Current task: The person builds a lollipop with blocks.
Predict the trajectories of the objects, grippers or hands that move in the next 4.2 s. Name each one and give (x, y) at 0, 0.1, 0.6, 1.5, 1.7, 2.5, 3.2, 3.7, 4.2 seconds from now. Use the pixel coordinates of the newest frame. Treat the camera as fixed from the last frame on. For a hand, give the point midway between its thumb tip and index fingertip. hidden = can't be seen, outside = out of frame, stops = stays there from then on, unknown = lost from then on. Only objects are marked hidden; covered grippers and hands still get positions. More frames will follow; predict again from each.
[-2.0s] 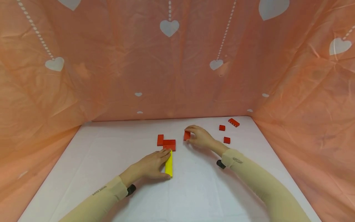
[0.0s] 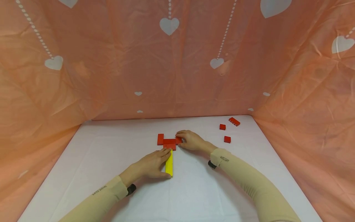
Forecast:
small red square block: (227, 139) (227, 139) (227, 139) (227, 139) (227, 139) (227, 139) (227, 139) (224, 137) (212, 131)
right hand: (175, 141) (175, 141) (175, 140) (189, 129) (198, 128) (226, 136) (225, 140) (222, 137) (210, 132)

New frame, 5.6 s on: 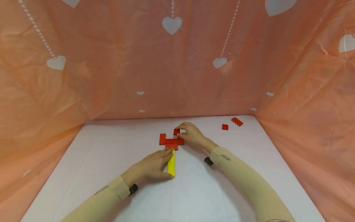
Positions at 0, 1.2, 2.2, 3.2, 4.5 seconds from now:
small red square block: (177, 132) (170, 136) stops
right hand: (174, 133) (168, 133) (167, 135) (169, 134) (220, 124)

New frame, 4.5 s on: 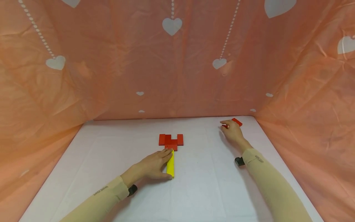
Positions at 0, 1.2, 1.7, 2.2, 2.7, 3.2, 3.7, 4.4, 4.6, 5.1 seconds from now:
small red square block: (225, 126) (222, 127) (209, 125) (191, 128) (178, 132) (174, 135) stops
right hand: (219, 125) (221, 127) (207, 125) (189, 128) (175, 132) (171, 135) (171, 136) (171, 136) (171, 136) (173, 134)

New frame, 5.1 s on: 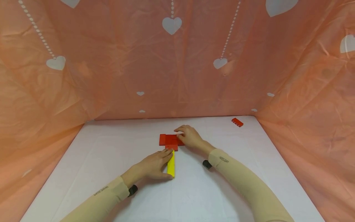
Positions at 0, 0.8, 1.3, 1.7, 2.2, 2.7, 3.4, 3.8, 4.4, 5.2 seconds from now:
red rectangular studded block: (237, 122) (237, 122) (237, 122) (237, 122) (237, 122) (238, 122) (223, 118) (206, 119) (184, 125) (173, 131)
right hand: (174, 134) (206, 120) (228, 118) (237, 120) (239, 124) (239, 124) (224, 119) (209, 120) (185, 126) (174, 129)

